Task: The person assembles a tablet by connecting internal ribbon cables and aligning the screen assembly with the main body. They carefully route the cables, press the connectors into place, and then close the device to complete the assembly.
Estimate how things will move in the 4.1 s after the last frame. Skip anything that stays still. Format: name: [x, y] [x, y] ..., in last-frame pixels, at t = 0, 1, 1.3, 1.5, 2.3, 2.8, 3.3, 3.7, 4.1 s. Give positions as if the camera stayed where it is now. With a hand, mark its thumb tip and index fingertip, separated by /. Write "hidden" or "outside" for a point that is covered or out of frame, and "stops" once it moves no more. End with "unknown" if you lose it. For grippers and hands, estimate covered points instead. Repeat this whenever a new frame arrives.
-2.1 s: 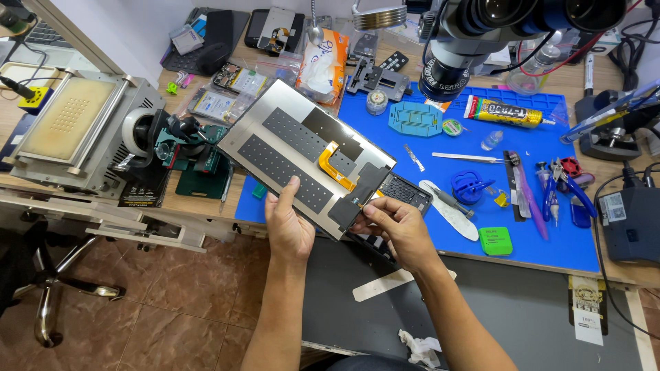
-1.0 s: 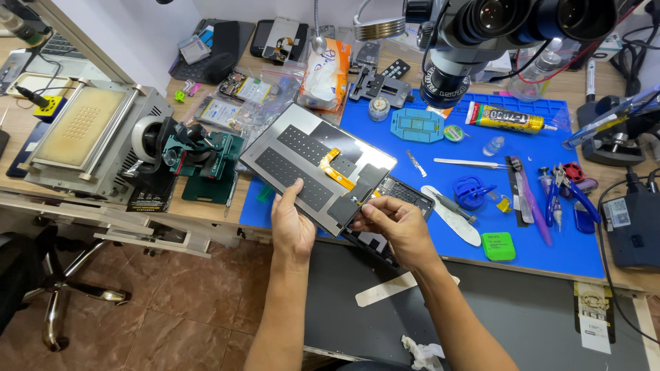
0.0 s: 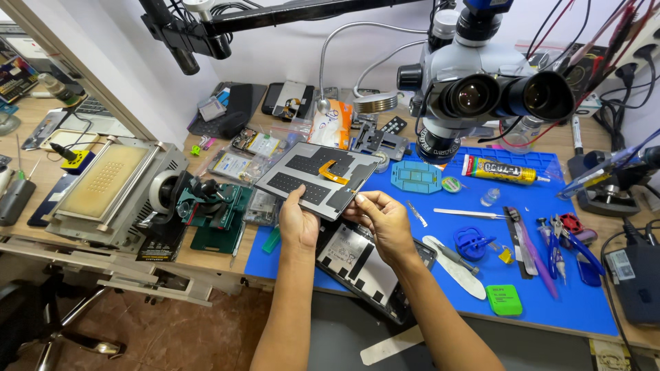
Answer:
tablet screen panel with orange ribbon cable: [318, 179] [305, 170] [292, 177] [296, 184] [293, 185] [304, 206] stops
left hand: [306, 191]/[300, 182] [293, 188]/[288, 183] [288, 198]/[281, 191] [294, 205]/[287, 199] [293, 215]/[284, 213] [296, 232]/[289, 223] [301, 233]/[294, 218] [301, 236]/[288, 215] [305, 242]/[289, 218]
right hand: [359, 202]/[356, 202] [376, 213]/[372, 215] [402, 234]/[403, 241] [402, 246]/[400, 250] [417, 289]/[417, 301] [380, 243]/[375, 239] [370, 247]/[369, 247] [371, 250]/[369, 250] [370, 258]/[369, 259]

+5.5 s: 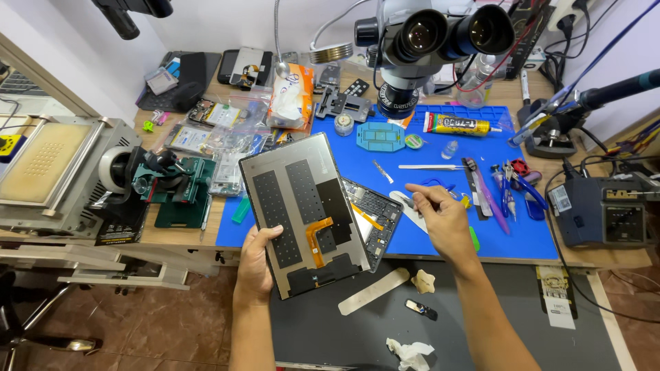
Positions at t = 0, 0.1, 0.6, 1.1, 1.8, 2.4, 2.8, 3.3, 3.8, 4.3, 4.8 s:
tablet screen panel with orange ribbon cable: [303, 215] [308, 217] [321, 226] [326, 232] [327, 235] [331, 239] [329, 235] [337, 236] [338, 241] [331, 238] [335, 242]
left hand: [280, 231]/[280, 222] [284, 233]/[285, 222] [295, 237]/[299, 226] [300, 245]/[304, 233] [301, 246]/[303, 236] [306, 251]/[308, 241] [307, 245]/[308, 236] [322, 238]/[320, 235] [319, 245]/[322, 229] [311, 245]/[315, 228] [317, 249]/[321, 233]
right hand: [417, 197]/[409, 191] [418, 205]/[414, 195] [410, 268]/[417, 278] [411, 266]/[430, 282] [411, 254]/[406, 251] [379, 225]/[379, 227] [383, 222]/[378, 219] [386, 218]/[385, 224] [425, 196]/[417, 205] [410, 249]/[396, 238] [386, 222]/[387, 231]

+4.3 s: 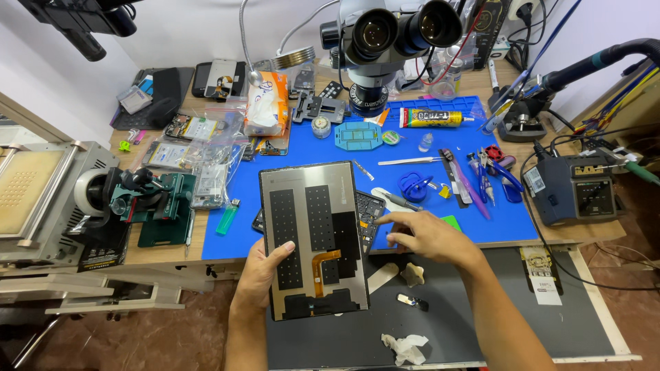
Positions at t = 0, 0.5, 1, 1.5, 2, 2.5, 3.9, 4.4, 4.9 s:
tablet screen panel with orange ribbon cable: [313, 240] [318, 244] [322, 244] [294, 213] [292, 212] [289, 213] [284, 211] [250, 207] [273, 208]
left hand: [293, 248]/[297, 232] [300, 252]/[303, 236] [307, 251]/[311, 237] [264, 224]/[273, 221] [257, 228]/[270, 222] [261, 227]/[262, 236] [264, 221]/[265, 211] [236, 224]/[232, 211] [255, 222]/[251, 206]
right hand: [391, 243]/[377, 233] [364, 219]/[366, 227] [374, 212]/[381, 217] [393, 230]/[383, 227] [382, 218]/[382, 242] [357, 230]/[351, 232] [369, 214]/[367, 218] [387, 199]/[385, 203] [346, 213]/[343, 214]

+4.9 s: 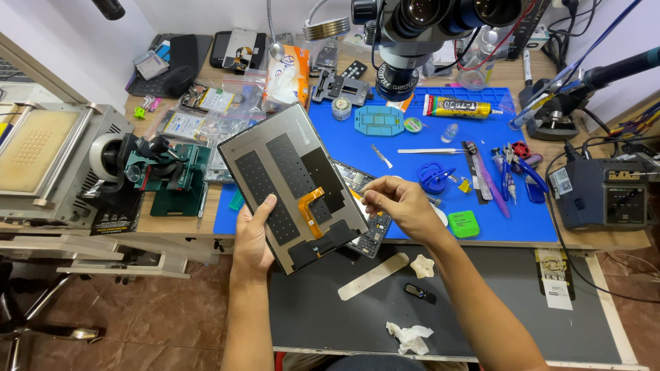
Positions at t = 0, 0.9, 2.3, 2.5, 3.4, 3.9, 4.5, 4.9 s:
tablet screen panel with orange ribbon cable: [293, 188] [306, 202] [304, 207] [305, 207] [311, 212] [294, 185] [278, 171] [286, 174]
left hand: [273, 200]/[270, 183] [284, 202]/[285, 193] [282, 206]/[282, 201] [284, 206]/[285, 202] [293, 212]/[293, 207] [259, 195]/[277, 191] [249, 186]/[261, 171] [264, 194]/[276, 181]
right hand: [367, 199]/[363, 199] [359, 207]/[370, 213] [365, 214]/[358, 207] [359, 214]/[356, 207] [386, 187]/[386, 193] [394, 202]/[386, 201] [399, 218]/[390, 234] [402, 250]/[395, 251]

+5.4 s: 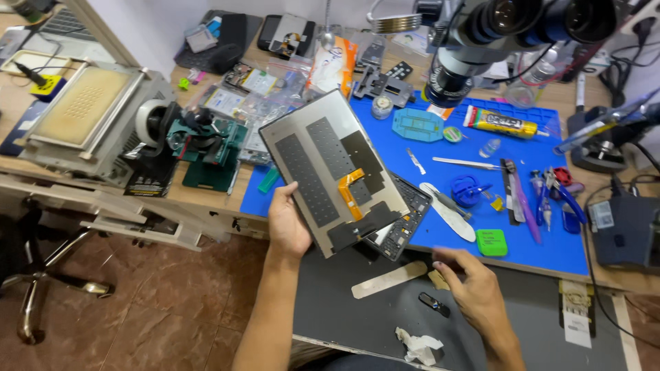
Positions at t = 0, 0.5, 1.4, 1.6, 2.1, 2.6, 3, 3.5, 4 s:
tablet screen panel with orange ribbon cable: [333, 173] [337, 179] [339, 175] [335, 174] [320, 171] [331, 172] [337, 183] [329, 182] [306, 158]
left hand: [296, 189]/[307, 181] [291, 188]/[309, 182] [304, 179]/[305, 168] [305, 179]/[306, 169] [288, 183]/[290, 173] [299, 183]/[300, 169] [314, 193]/[308, 175] [304, 188]/[302, 177] [278, 175]/[279, 167]
right hand: [439, 272]/[433, 259] [431, 234]/[424, 223] [405, 211]/[403, 213] [408, 209]/[403, 214] [467, 202]/[456, 211] [399, 225]/[399, 219] [413, 218]/[409, 221] [440, 216]/[443, 248] [442, 282]/[438, 273]

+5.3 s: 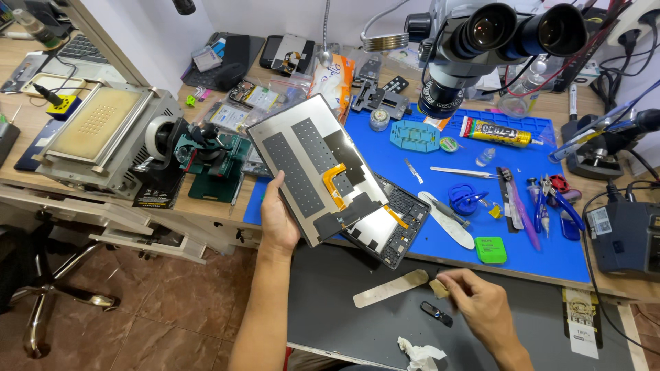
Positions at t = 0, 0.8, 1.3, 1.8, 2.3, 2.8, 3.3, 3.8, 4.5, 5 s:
tablet screen panel with orange ribbon cable: [317, 169] [328, 193] [298, 120] [290, 116] stops
open tablet body with battery: [373, 214] [373, 214] [373, 214] [373, 214] [373, 214] [373, 214] [361, 208] [361, 228] [371, 199] [370, 199]
left hand: [280, 179]/[300, 169] [281, 182]/[311, 182] [237, 196]/[259, 192] [257, 198]/[260, 197] [247, 192]/[266, 178] [344, 209]/[334, 169] [348, 257]/[336, 248] [354, 242]/[345, 231] [374, 223]/[359, 212] [373, 223]/[361, 213]
right hand: [444, 286]/[438, 288] [375, 210]/[361, 201] [330, 129]/[323, 127] [312, 117]/[306, 118] [351, 131]/[354, 127] [340, 241]/[327, 184] [401, 191]/[398, 183] [398, 201]/[393, 211] [448, 171]/[427, 207] [423, 165]/[416, 204]

